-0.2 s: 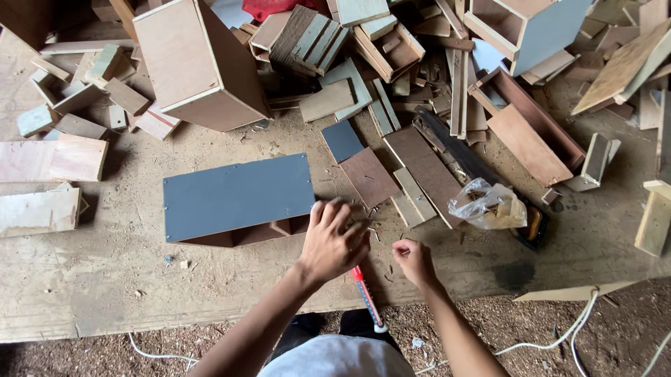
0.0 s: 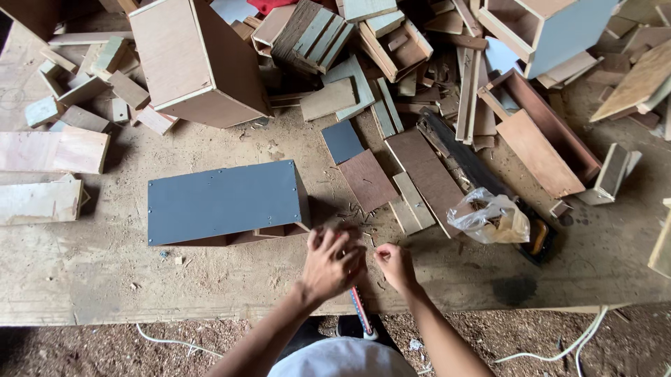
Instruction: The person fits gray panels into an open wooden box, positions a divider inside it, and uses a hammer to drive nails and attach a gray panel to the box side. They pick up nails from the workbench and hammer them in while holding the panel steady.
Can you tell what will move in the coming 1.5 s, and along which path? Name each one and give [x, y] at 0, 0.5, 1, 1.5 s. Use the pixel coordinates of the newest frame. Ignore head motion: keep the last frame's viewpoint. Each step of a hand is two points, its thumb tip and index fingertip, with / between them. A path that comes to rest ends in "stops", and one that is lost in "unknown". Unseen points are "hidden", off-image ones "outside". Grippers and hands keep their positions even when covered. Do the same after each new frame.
small metal nail: hidden [373, 231] [322, 196] [258, 218]
left hand: [364, 267]/[365, 246] [358, 248]/[360, 239] [319, 211]/[315, 197] [243, 223]/[241, 207]
right hand: [375, 252]/[375, 250] [374, 232]/[376, 232] [327, 201]/[320, 193] [274, 219]/[273, 213]

